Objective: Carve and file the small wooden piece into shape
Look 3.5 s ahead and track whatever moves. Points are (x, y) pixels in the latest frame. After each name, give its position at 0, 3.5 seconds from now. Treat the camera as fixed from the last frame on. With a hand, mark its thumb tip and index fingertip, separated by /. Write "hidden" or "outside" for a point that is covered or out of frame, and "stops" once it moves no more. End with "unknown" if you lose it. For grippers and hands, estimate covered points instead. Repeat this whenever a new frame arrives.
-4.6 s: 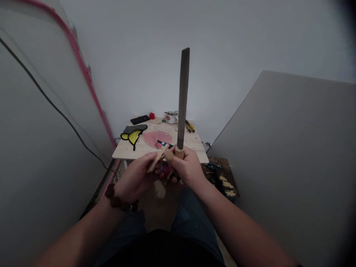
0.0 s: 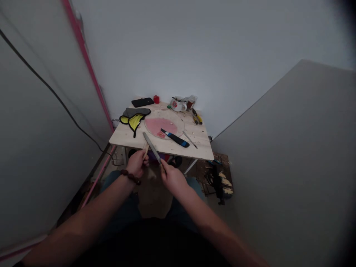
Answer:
metal file with wooden handle: (155, 152) (147, 155)
right hand: (163, 171)/(161, 160) (156, 178)/(152, 165)

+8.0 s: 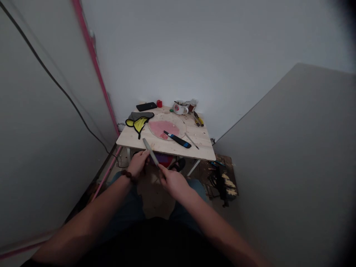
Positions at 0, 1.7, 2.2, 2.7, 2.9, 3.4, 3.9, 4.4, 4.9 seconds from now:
metal file with wooden handle: (154, 158) (154, 152) (166, 160) (160, 152) (160, 151) (163, 160) (151, 146) (155, 158) (156, 164)
right hand: (163, 177)/(159, 164) (164, 169)/(163, 159) (179, 180)/(174, 168) (169, 169)/(167, 159) (169, 167)/(168, 158) (173, 182)/(169, 169) (157, 163)/(157, 157) (161, 175)/(158, 168) (158, 184)/(157, 180)

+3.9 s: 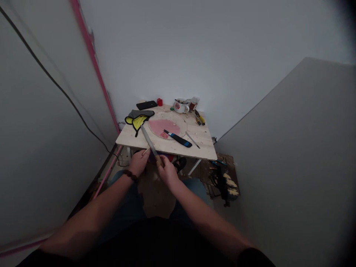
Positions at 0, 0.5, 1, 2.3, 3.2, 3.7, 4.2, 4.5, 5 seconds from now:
metal file with wooden handle: (151, 145) (156, 157) (157, 163) (153, 145) (155, 155) (156, 159) (164, 168) (157, 159) (159, 163)
right hand: (158, 162)/(157, 156) (161, 175)/(159, 168) (159, 183)/(157, 180) (153, 159)/(153, 167) (155, 170)/(157, 177) (156, 175)/(158, 181) (165, 185)/(165, 194) (159, 172)/(161, 180) (159, 177)/(161, 186)

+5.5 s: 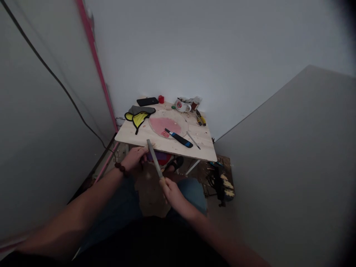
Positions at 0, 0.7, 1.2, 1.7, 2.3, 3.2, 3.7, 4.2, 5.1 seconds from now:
metal file with wooden handle: (157, 163) (157, 164) (157, 163) (159, 162) (159, 157) (153, 149) (177, 160) (196, 118) (189, 142)
small wooden piece: (149, 147) (149, 147) (146, 147) (145, 147) (144, 147) (145, 148) (147, 149) (169, 152) (153, 145)
left hand: (150, 148)/(147, 157) (149, 148)/(148, 155) (143, 147)/(142, 154) (146, 146)/(145, 152) (146, 145)/(145, 152) (146, 146)/(144, 153) (148, 146)/(146, 154) (164, 151)/(159, 154) (159, 143)/(153, 154)
right hand: (158, 178)/(161, 186) (162, 181)/(164, 188) (162, 181)/(163, 188) (164, 178)/(164, 186) (171, 177)/(167, 166) (163, 165)/(161, 156) (188, 182)/(186, 171) (183, 154)/(185, 154) (186, 177)/(181, 172)

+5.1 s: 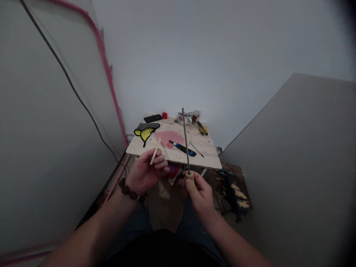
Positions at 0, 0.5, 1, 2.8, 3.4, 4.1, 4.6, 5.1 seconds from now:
metal file with wooden handle: (186, 148) (180, 164) (171, 174) (161, 159) (176, 164) (171, 150) (178, 162) (183, 144)
small wooden piece: (155, 151) (159, 148) hidden hidden (158, 147) (164, 139) (170, 144) (176, 150)
right hand: (186, 179)/(182, 176) (189, 193)/(185, 185) (180, 196)/(178, 191) (166, 174)/(165, 174) (182, 188)/(179, 181) (187, 186)/(180, 165) (190, 191)/(184, 168) (193, 178)/(188, 160)

